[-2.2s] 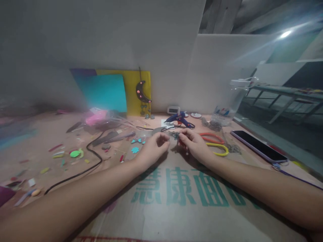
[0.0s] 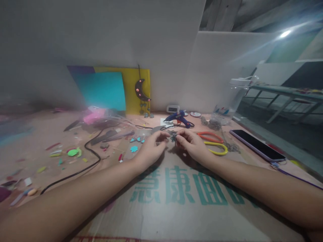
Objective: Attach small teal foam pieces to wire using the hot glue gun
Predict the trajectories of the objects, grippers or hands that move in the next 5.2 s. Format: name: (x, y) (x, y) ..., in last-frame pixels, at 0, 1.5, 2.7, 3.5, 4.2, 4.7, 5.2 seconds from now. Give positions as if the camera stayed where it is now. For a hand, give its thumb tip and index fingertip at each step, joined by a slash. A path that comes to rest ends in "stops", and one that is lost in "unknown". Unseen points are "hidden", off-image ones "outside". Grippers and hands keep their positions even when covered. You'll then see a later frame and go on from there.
left hand: (165, 142)/(169, 137) (167, 135)/(165, 144) (171, 140)/(171, 143) (169, 138)/(168, 140) stops
right hand: (176, 136)/(176, 138) (180, 131)/(181, 135) (171, 145)/(173, 143) (176, 135)/(176, 136) (173, 141)/(176, 138) stops

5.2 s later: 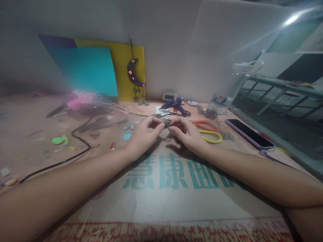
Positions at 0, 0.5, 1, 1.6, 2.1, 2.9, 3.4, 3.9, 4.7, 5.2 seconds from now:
dark blue hot glue gun: (175, 104) (175, 104) (175, 104) (175, 104) (175, 104) (174, 104) (193, 99) (199, 123) (194, 129) (194, 129)
left hand: (164, 124)/(162, 126) (167, 129)/(166, 131) (168, 129)/(166, 131) (168, 128)/(167, 129) (166, 126)/(164, 129) (164, 124)/(161, 128) stops
right hand: (170, 126)/(172, 127) (169, 128)/(168, 130) (170, 127)/(170, 130) (169, 127)/(170, 129) (173, 121)/(170, 127) (176, 115)/(178, 109) (186, 106)/(188, 110) (187, 130)/(189, 131) (185, 133)/(193, 129) (188, 134)/(195, 125)

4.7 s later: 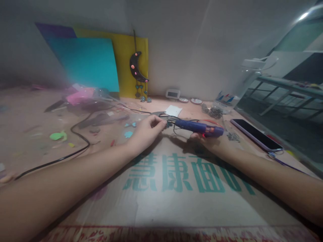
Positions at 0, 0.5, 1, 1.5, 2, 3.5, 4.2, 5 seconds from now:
dark blue hot glue gun: (199, 128) (199, 128) (199, 129) (214, 102) (182, 102) stops
right hand: (190, 133)/(198, 129) (192, 133)/(200, 125) (189, 134)/(194, 134) (204, 105)/(196, 117) (180, 106)/(183, 107) (177, 121)/(179, 116) (176, 124)/(174, 130) (172, 129)/(174, 135)

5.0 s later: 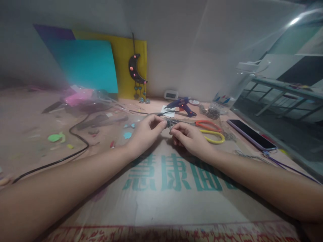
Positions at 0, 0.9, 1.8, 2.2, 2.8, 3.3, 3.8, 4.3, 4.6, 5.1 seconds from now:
thin cord with small teal foam pieces: (170, 124) (171, 125) (172, 129) (173, 129) (173, 131) (172, 132) (171, 131) (174, 130) stops
left hand: (166, 122)/(164, 126) (168, 124)/(165, 127) (171, 128)/(169, 131) (172, 129)/(173, 127) (173, 129)/(172, 130) (172, 127)/(168, 132) (169, 123)/(169, 129) (172, 129)/(169, 132) (171, 130)/(167, 133) (173, 131)/(170, 134)
right hand: (170, 130)/(173, 135) (173, 127)/(176, 129) (173, 127)/(174, 128) (173, 126)/(175, 129) (174, 126)/(175, 130) (173, 127)/(173, 132) (172, 128)/(174, 130) (177, 124)/(175, 130) (174, 127)/(173, 128) (174, 127)/(177, 131)

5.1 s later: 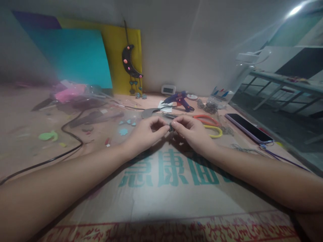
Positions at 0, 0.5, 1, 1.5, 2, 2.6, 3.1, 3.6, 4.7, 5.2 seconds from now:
thin cord with small teal foam pieces: (171, 127) (169, 127) (166, 123) (165, 122) (165, 122) (165, 122) (166, 122) (166, 122) (167, 124) (170, 125)
left hand: (170, 126)/(167, 129) (168, 124)/(165, 128) (164, 120)/(161, 124) (163, 118)/(160, 123) (163, 119)/(161, 123) (163, 119)/(161, 123) (163, 119)/(161, 123) (163, 119)/(161, 123) (166, 121)/(163, 124) (168, 123)/(168, 124)
right hand: (171, 122)/(173, 126) (171, 121)/(172, 128) (185, 108)/(181, 114) (176, 121)/(178, 117) (178, 124)/(178, 120) (179, 124)/(180, 118) (175, 124)/(175, 121) (176, 125)/(174, 120) (174, 119)/(169, 122) (172, 123)/(172, 126)

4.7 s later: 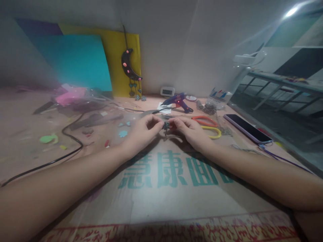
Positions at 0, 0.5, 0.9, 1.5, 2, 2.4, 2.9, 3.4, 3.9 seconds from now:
right hand: (173, 120)/(168, 123) (170, 125)/(170, 128) (174, 124)/(172, 119) (176, 127)/(175, 123) (178, 127)/(178, 123) (174, 122)/(174, 120) (175, 127)/(172, 122) (177, 129)/(178, 126) (176, 127)/(175, 122)

